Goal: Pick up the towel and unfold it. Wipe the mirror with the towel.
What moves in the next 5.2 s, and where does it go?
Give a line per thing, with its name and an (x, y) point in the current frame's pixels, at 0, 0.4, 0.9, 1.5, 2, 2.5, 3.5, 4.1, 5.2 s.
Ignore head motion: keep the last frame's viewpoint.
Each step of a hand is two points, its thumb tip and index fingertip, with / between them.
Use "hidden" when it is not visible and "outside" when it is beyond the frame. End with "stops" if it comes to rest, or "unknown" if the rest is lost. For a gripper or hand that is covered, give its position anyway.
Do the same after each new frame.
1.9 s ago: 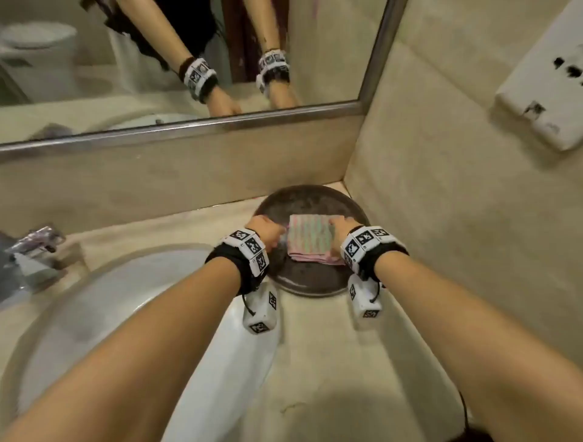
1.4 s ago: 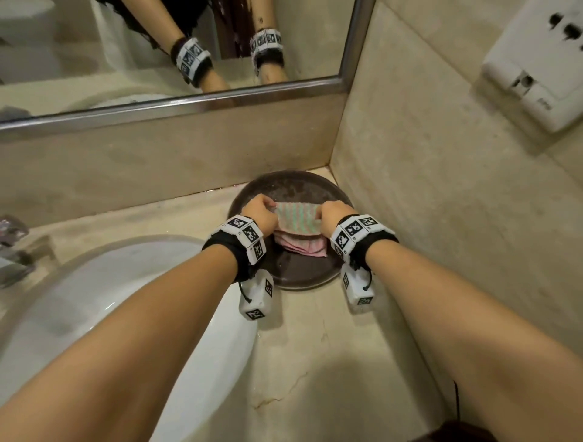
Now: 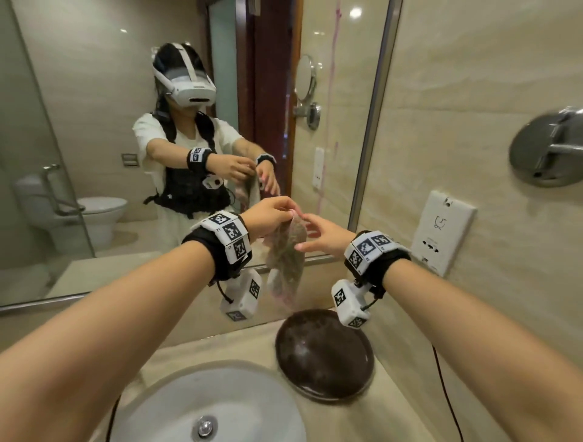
pink and green striped towel: (286, 258) (307, 224) (325, 172) (343, 28) (341, 31) (333, 49) (325, 133) (318, 60) (320, 83)
left hand: (292, 212)/(300, 214) (279, 169)/(285, 171) (263, 115)/(261, 99) (251, 102)/(252, 73) (254, 94)/(252, 68) (254, 99)/(252, 69) (262, 90)/(257, 68) (259, 92)/(255, 70) (252, 95)/(251, 70)
right hand: (293, 249)/(292, 224) (305, 201)/(300, 216) (323, 129)/(328, 141) outside (344, 9)/outside (334, 11)/outside (310, 122)/(325, 90) (297, 38)/outside (298, 78)/(297, 38)

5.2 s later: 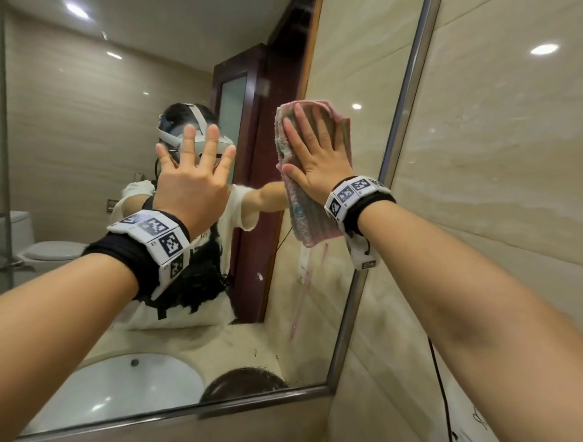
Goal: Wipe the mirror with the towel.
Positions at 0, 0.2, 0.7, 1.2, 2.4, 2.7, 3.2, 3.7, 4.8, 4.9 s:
pink and green striped towel: (312, 173) (324, 160) (320, 158) (302, 163) (291, 225) (302, 241) (312, 307) (244, 335) (246, 375) (230, 371)
left hand: (220, 177)/(223, 149) (221, 179)/(222, 148) (221, 179)/(223, 147) (216, 177)/(224, 147) (218, 175)/(225, 144) (246, 215)/(253, 174) (228, 291)/(239, 259) (194, 318)/(195, 291) (212, 372)/(212, 351) (206, 373)/(205, 350)
right hand: (283, 164)/(287, 120) (298, 137)/(315, 97) (301, 126)/(330, 84) (272, 146)/(293, 102) (269, 211)/(275, 175) (295, 212)/(315, 188) (309, 280)/(328, 258) (217, 332)/(239, 297) (215, 386)/(234, 349) (193, 393)/(195, 359)

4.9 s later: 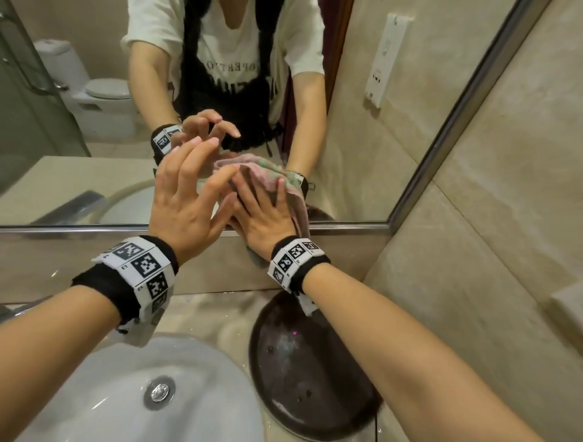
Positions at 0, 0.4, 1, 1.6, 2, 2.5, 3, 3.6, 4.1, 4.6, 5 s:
pink and green striped towel: (269, 193) (316, 195) (372, 196) outside outside outside outside (210, 122) (35, 200) outside outside
left hand: (235, 188)/(230, 159) (251, 189)/(250, 162) (281, 195)/(282, 166) outside outside unknown
right hand: (228, 211)/(224, 174) (298, 208)/(292, 183) (352, 184)/(388, 153) outside unknown

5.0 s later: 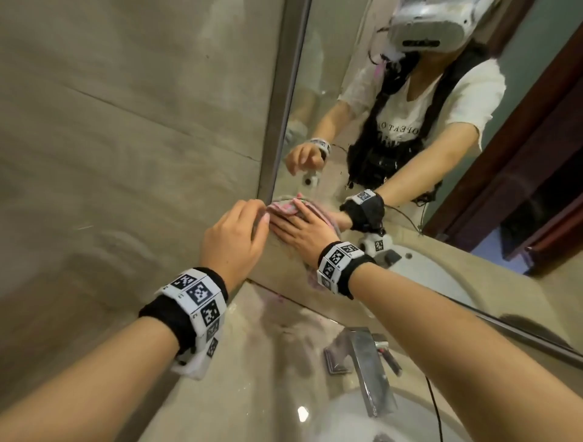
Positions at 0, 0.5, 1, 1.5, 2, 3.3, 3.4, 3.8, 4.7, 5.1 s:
pink and green striped towel: (305, 223) (341, 243) (302, 220) (378, 132) (345, 179) (407, 21) (410, 3) outside outside outside
left hand: (267, 216)/(265, 212) (288, 216)/(284, 215) (265, 218)/(262, 218) (301, 165)/(297, 166) (284, 147)/(278, 150) outside outside outside outside outside
right hand: (290, 245)/(278, 225) (326, 269)/(311, 230) (294, 232)/(281, 209) (358, 128)/(351, 81) (336, 182)/(319, 158) outside outside outside outside outside

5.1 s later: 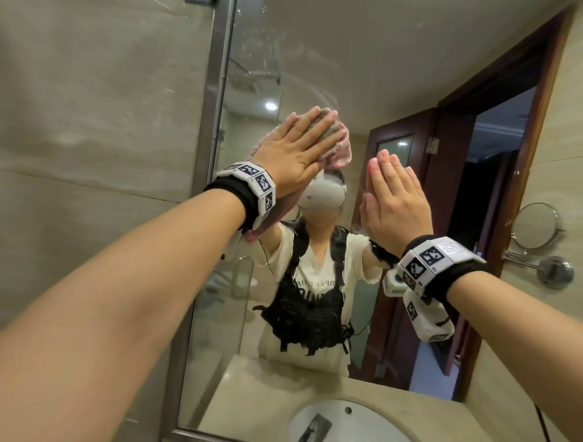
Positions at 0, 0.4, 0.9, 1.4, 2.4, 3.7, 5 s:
pink and green striped towel: (299, 164) (277, 126) (319, 148) (271, 121) (278, 120) (319, 137) (288, 299)
left hand: (326, 159)/(340, 125) (283, 98)/(254, 71) (336, 147)/(356, 115) (273, 92)/(246, 62) (283, 87)/(255, 54) (343, 140)/(361, 101) (307, 325)/(339, 310)
right hand: (371, 192)/(378, 161) (372, 194)/(377, 162) (378, 193)/(378, 162) (374, 194)/(377, 162) (375, 195)/(378, 164) (373, 196)/(375, 165) (361, 250)/(357, 219)

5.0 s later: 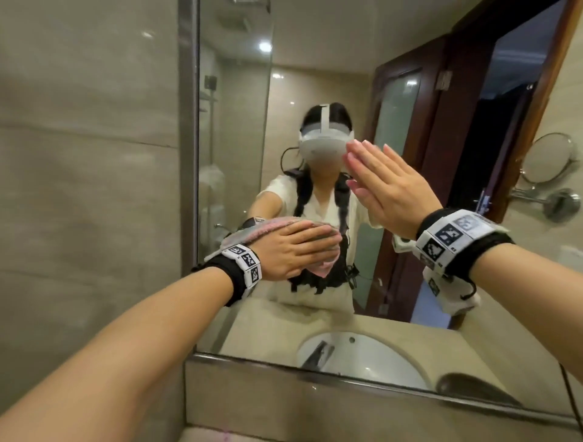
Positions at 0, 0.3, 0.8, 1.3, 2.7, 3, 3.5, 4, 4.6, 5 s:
pink and green striped towel: (287, 239) (273, 274) (264, 318) (233, 330) (248, 393) (219, 412) (223, 384) (252, 396) (267, 376) (264, 298)
left hand: (306, 262)/(337, 246) (299, 294)/(324, 279) (278, 318)/(274, 294) (234, 319)/(206, 305) (246, 389)/(258, 381) (224, 387)/(238, 367) (205, 328)/(224, 329) (190, 315)/(256, 324) (259, 356)/(253, 361) (241, 273)/(242, 271)
right hand: (357, 183)/(352, 151) (304, 257)/(292, 229) (296, 324)/(286, 294) (304, 339)/(297, 309) (292, 348)/(282, 316) (294, 361)/(283, 326) (261, 371)/(270, 343) (252, 357)/(258, 357) (269, 317)/(283, 321) (268, 271)/(282, 266)

